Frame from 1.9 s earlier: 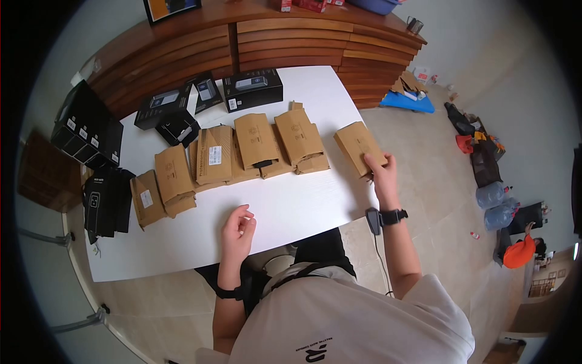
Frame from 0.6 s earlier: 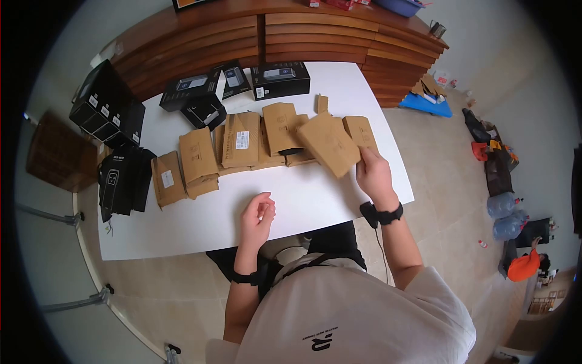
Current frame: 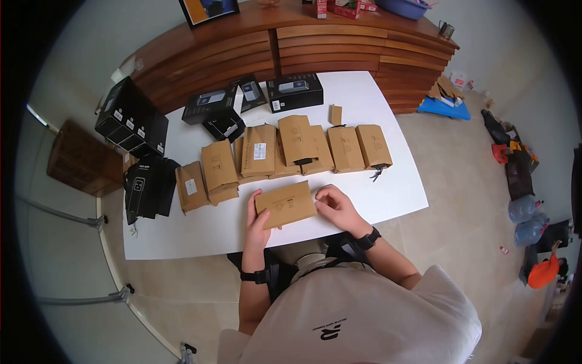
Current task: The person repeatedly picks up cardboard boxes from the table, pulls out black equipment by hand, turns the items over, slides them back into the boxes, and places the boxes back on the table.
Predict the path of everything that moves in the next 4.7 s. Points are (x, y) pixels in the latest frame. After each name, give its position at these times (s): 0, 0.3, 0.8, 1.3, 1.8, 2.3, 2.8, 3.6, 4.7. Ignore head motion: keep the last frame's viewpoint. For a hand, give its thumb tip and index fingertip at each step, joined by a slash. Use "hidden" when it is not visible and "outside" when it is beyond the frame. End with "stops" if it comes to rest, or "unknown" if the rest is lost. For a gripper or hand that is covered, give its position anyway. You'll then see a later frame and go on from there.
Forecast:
brown cardboard box: (286, 205) (294, 210) (297, 209) (291, 201) (287, 199) (297, 206) (298, 208) (300, 209) (289, 203)
black strap harness: hidden hidden hidden (326, 190) (326, 199) (331, 207) stops
left hand: (268, 212)/(263, 190) (274, 212)/(269, 189) (279, 213)/(273, 189) (268, 208)/(268, 189) (265, 208)/(265, 190) (273, 209)/(272, 192) (274, 209)/(274, 192) (274, 209)/(275, 192) (264, 210)/(266, 192)
right hand: (316, 207)/(314, 195) (314, 218)/(309, 198) (314, 213)/(310, 203) (323, 200)/(321, 194) (321, 207)/(317, 192) (316, 217)/(313, 198) (313, 222)/(308, 199) (314, 223)/(309, 201) (331, 212)/(326, 191)

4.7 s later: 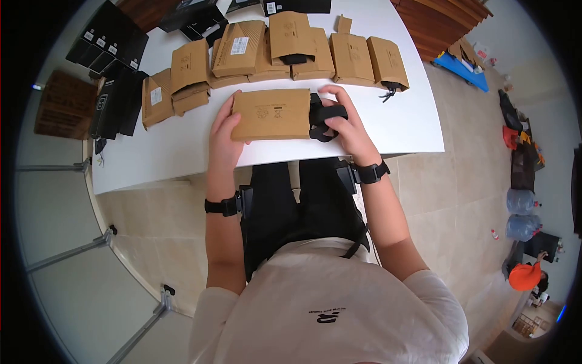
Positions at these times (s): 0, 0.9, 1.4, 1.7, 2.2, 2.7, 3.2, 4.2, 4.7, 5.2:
brown cardboard box: (271, 114) (248, 124) (244, 129) stops
black strap harness: (325, 117) (325, 108) (334, 107) (366, 129) (366, 136) (359, 138) (315, 152) (287, 170) (287, 146) (285, 162)
left hand: (234, 115)/(241, 94) (217, 127)/(211, 110) (260, 138)/(231, 105) (338, 142)/(341, 107) (322, 138)/(329, 136) (330, 162)/(329, 151) (280, 131)/(310, 119) (279, 131)/(276, 107) (297, 141)/(288, 105) (277, 122)/(278, 117)
right hand: (324, 122)/(320, 95) (339, 102)/(334, 87) (353, 105)/(346, 86) (383, 125)/(372, 91) (382, 126)/(374, 105) (368, 124)/(354, 111) (328, 155)/(323, 135) (311, 179)/(313, 163) (289, 179)/(294, 156) (302, 194)/(304, 183)

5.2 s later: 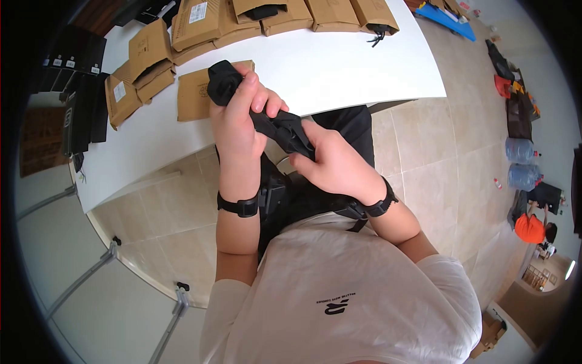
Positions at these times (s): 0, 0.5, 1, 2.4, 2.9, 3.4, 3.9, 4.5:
brown cardboard box: (202, 94) (202, 94) (202, 94) (202, 94) (202, 94) (202, 94) (232, 85) (261, 81)
black strap harness: (268, 123) (283, 142) (296, 137) (285, 136) (278, 122) (307, 95) (301, 68) (301, 76)
left hand: (250, 76)/(251, 71) (301, 131)/(297, 98) (310, 163)/(310, 124) (315, 152)/(299, 109) (294, 133)/(286, 92) (286, 147)/(248, 67) (240, 110)/(222, 64) (270, 107)/(255, 59)
right hand: (295, 158)/(296, 145) (311, 171)/(328, 171) (311, 152)/(309, 137) (300, 136)/(289, 103) (295, 128)/(285, 106) (315, 97)/(315, 76) (311, 61)/(305, 47) (298, 70)/(288, 66)

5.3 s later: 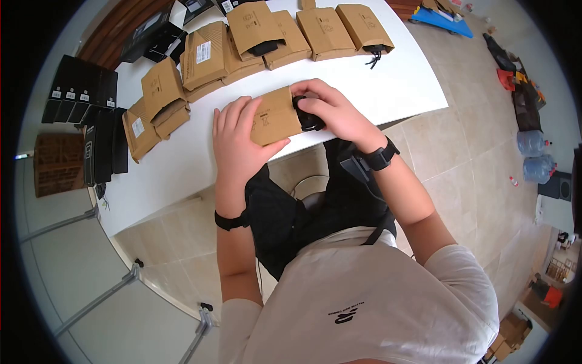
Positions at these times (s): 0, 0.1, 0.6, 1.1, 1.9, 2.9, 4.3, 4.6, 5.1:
brown cardboard box: (268, 119) (266, 118) (270, 122) (263, 116) (272, 122) (275, 121) (278, 108) (326, 23) (311, 13)
left hand: (282, 139)/(261, 100) (279, 138)/(258, 99) (279, 139)/(263, 103) (277, 137)/(254, 99) (281, 139)/(266, 104) (263, 120)/(243, 99) (263, 145)/(226, 116) (266, 145)/(238, 117) (265, 147)/(244, 122)
right hand: (301, 104)/(295, 97) (310, 103)/(302, 92) (298, 116)/(292, 103) (313, 118)/(303, 101) (302, 122)/(298, 118) (292, 116)/(295, 96) (310, 145)/(303, 102) (334, 59)/(350, 26) (312, 37)/(326, 12)

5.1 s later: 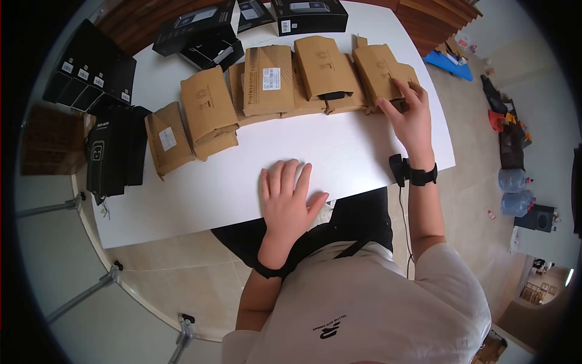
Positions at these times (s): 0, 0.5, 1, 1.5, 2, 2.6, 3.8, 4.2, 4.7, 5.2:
brown cardboard box: (323, 66) (324, 65) (327, 68) (323, 156) (268, 160) (270, 161) (266, 155) (262, 155) (236, 156) (240, 155)
black folded padded band: (333, 95) (333, 95) (350, 90) hidden hidden (316, 142) (320, 135) (322, 129) (341, 97) (340, 98)
left hand: (322, 194)/(307, 167) (323, 196)/(308, 170) (323, 196)/(308, 172) (259, 183)/(259, 158) (240, 174)/(230, 147) (247, 176)/(236, 148) (252, 180)/(230, 152) (248, 182)/(226, 154) (219, 191)/(215, 163) (224, 188)/(214, 160)
right hand: (381, 100)/(398, 80) (356, 99)/(360, 91) (370, 87)/(371, 90) (370, 140)/(361, 129) (315, 145)/(303, 128) (325, 161)/(312, 140) (329, 158)/(308, 134) (326, 147)/(313, 127) (370, 87)/(354, 80) (368, 92)/(352, 83)

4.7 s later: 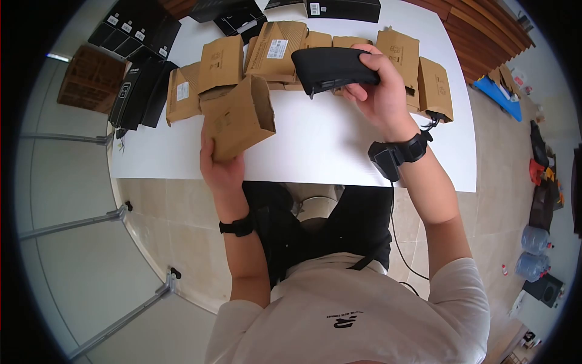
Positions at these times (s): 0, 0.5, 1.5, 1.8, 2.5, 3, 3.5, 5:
brown cardboard box: (238, 118) (243, 118) (257, 125) (249, 121) (262, 121) (251, 115) (253, 115) (264, 129)
black folded padded band: (334, 68) (329, 67) (327, 124) (325, 118) (320, 124) (302, 93) (289, 93) hidden
left hand: (205, 141)/(211, 117) (209, 139)/(211, 114) (218, 139)/(219, 110) (214, 138)/(217, 110) (229, 132)/(229, 108) (218, 131)/(226, 110) (223, 138)/(235, 111) (236, 144)/(242, 109)
right hand: (362, 57)/(349, 51) (355, 60)/(342, 52) (324, 104)/(306, 100) (317, 100)/(302, 98) (311, 101)/(303, 106) (316, 97)/(304, 76) (312, 114)/(301, 73) (313, 138)/(297, 127)

